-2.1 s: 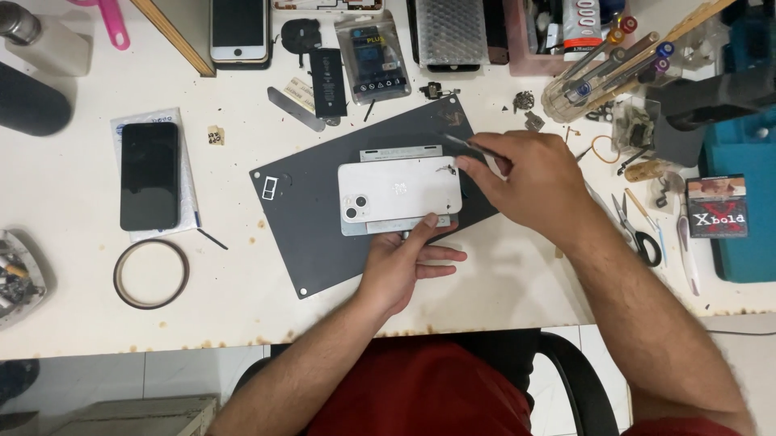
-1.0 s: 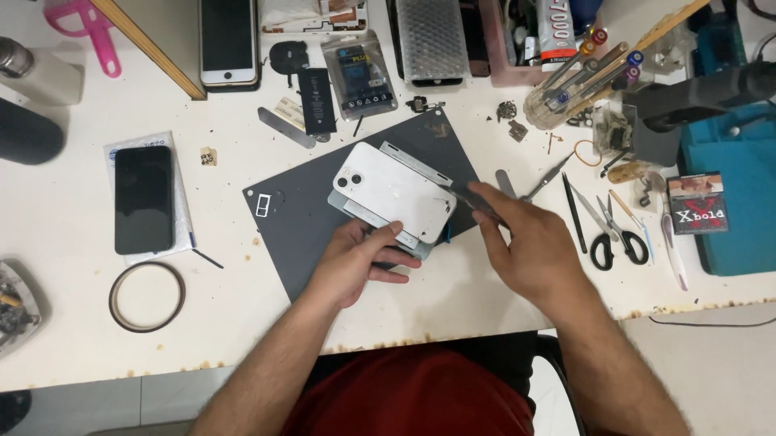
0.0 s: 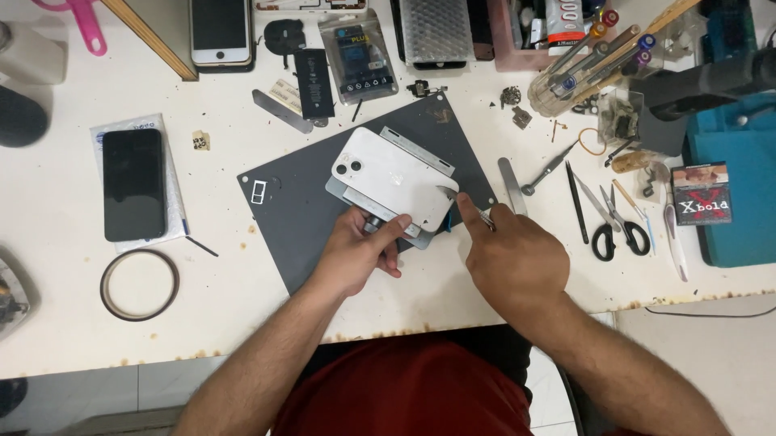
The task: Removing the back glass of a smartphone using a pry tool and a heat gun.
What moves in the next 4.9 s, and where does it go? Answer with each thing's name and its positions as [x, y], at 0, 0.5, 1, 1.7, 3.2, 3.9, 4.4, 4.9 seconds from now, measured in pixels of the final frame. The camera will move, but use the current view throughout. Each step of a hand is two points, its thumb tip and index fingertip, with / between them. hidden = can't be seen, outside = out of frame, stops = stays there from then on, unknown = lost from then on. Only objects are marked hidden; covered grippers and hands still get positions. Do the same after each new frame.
thin metal pry tool: [473, 208] [470, 199] [472, 203] [471, 205] [464, 193] [461, 193] [463, 192] [481, 189]
right hand: [494, 236]/[480, 212] [497, 213]/[478, 203] [491, 228]/[479, 211] [491, 228]/[474, 204] [490, 204]/[471, 196] [484, 207]/[472, 202] [487, 212]/[475, 201] [494, 205]/[489, 184]

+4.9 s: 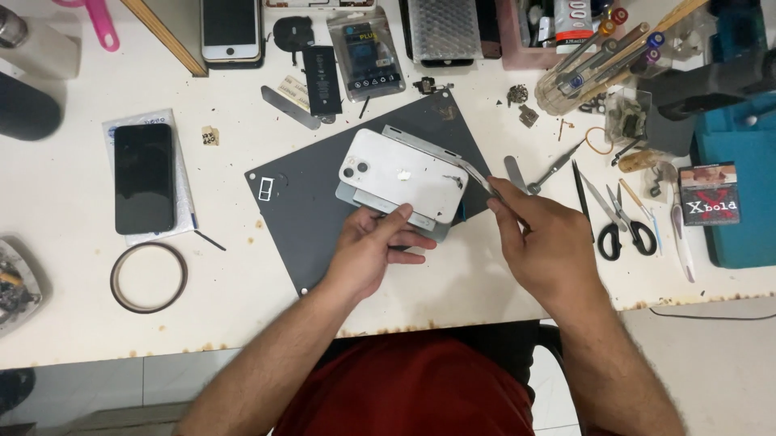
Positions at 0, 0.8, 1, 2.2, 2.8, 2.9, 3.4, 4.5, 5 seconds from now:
white smartphone: [404, 176] [407, 181] [407, 182] [406, 183] [410, 181] [409, 181] [403, 179] [423, 202] [423, 202]
gray metal phone clamp: [393, 208] [409, 217] [409, 218] [408, 218] [413, 217] [411, 216] [406, 213] [449, 244] [449, 244]
thin metal pry tool: [487, 187] [465, 180] [465, 180] [463, 176] [463, 173] [464, 170] [463, 173] hidden hidden
left hand: [406, 208]/[403, 218] [424, 209]/[432, 226] [427, 209]/[438, 225] [431, 212]/[439, 222] [428, 214]/[438, 225] [429, 213]/[438, 225] [428, 212]/[440, 225] [414, 264]/[426, 253] [402, 303]/[415, 301]
right hand: [500, 202]/[496, 182] [488, 199]/[477, 188] [489, 198]/[477, 188] [496, 188]/[475, 184] [499, 187]/[474, 178] [501, 183]/[477, 175] [497, 191]/[474, 179] unknown

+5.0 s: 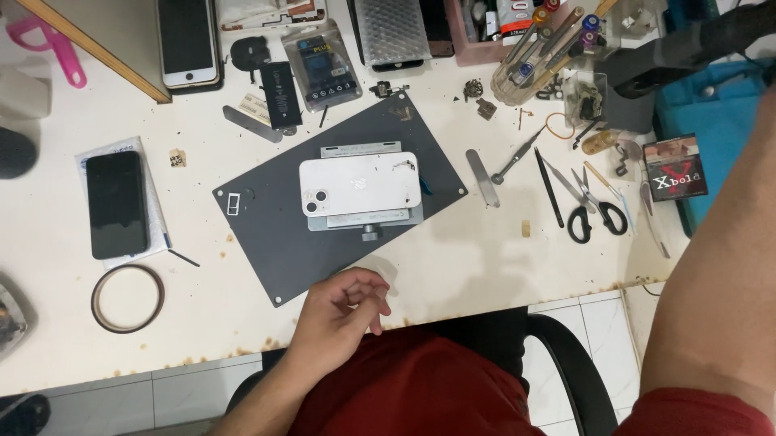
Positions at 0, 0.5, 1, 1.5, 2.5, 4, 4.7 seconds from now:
thin metal pry tool: hidden hidden [657, 97] [571, 156] [469, 241] [449, 234] [450, 235]
black heat gun with hose: hidden [689, 117] [551, 79] [449, 45] [422, 28] [435, 36] [441, 22]
left hand: [375, 296]/[388, 293] [409, 192]/[415, 149] [500, 140]/[516, 100] [477, 68]/[471, 71] [468, 27]/[453, 53] [482, 41]/[430, 80] [488, 27]/[423, 69]

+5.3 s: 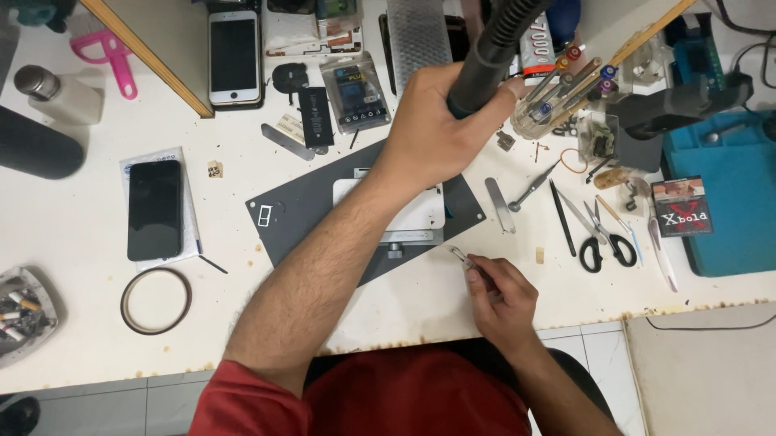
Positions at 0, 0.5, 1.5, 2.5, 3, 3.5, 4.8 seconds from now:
black heat gun with hose: [477, 82] [481, 80] [491, 92] [502, 101] [496, 104] [494, 110] [497, 122]
left hand: [520, 88]/[463, 120] [524, 86]/[462, 116] [525, 100]/[511, 112] [538, 112]/[503, 141] [532, 111]/[501, 141] [532, 117]/[514, 143] [535, 129]/[487, 162]

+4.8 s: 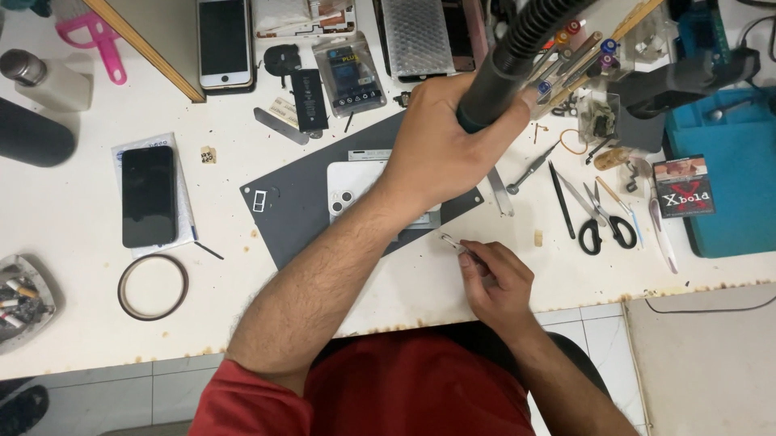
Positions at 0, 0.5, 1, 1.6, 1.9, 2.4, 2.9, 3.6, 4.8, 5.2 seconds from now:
thin metal pry tool: [458, 247] [458, 246] [458, 248] [456, 246] [459, 245] [458, 246] [457, 247] [448, 178] [440, 175] [435, 175]
black heat gun with hose: [490, 94] [489, 74] [478, 58] [451, 54] [486, 56] [471, 56] [479, 53] [459, 59] [464, 52] [452, 57]
left hand: [529, 101]/[480, 138] [524, 78]/[484, 117] [518, 56]/[469, 95] [495, 53]/[452, 92] [525, 60]/[481, 99] [511, 56]/[472, 97] [516, 55]/[466, 98] [504, 58]/[455, 100] [508, 51]/[448, 87] [498, 60]/[440, 94]
right hand: [464, 255]/[463, 244] [464, 256]/[463, 244] [464, 255]/[463, 243] [464, 256]/[462, 243] [463, 255]/[464, 241] [463, 255]/[463, 242] [462, 256]/[462, 243] [470, 190]/[452, 178] [487, 185]/[447, 172] [473, 183]/[443, 173]

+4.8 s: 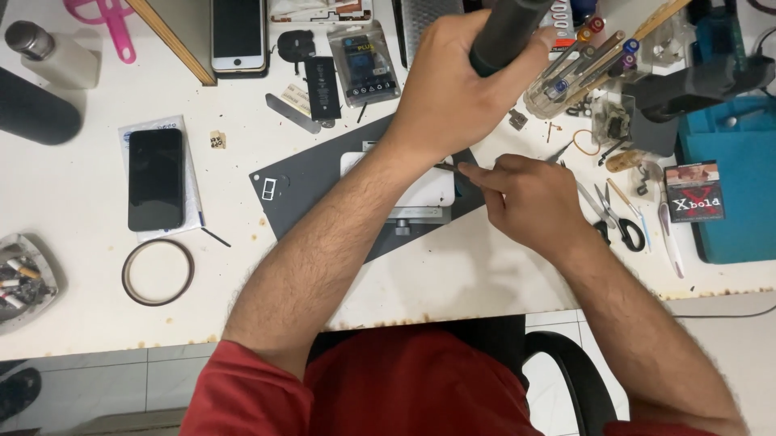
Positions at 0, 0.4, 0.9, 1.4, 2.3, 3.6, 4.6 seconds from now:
black heat gun with hose: [502, 39] [487, 44] [485, 55] [486, 49] [511, 44] [496, 53] [482, 52]
left hand: [548, 39]/[482, 75] [535, 49]/[472, 83] [531, 58]/[495, 97] [534, 46]/[498, 85] [552, 31]/[520, 54] [541, 48]/[498, 71] [523, 46]/[518, 59]
right hand: [502, 180]/[462, 166] [487, 178]/[458, 167] [497, 184]/[464, 170] [489, 203]/[460, 174] [490, 198]/[458, 173] [492, 216]/[460, 176] [488, 206]/[460, 171]

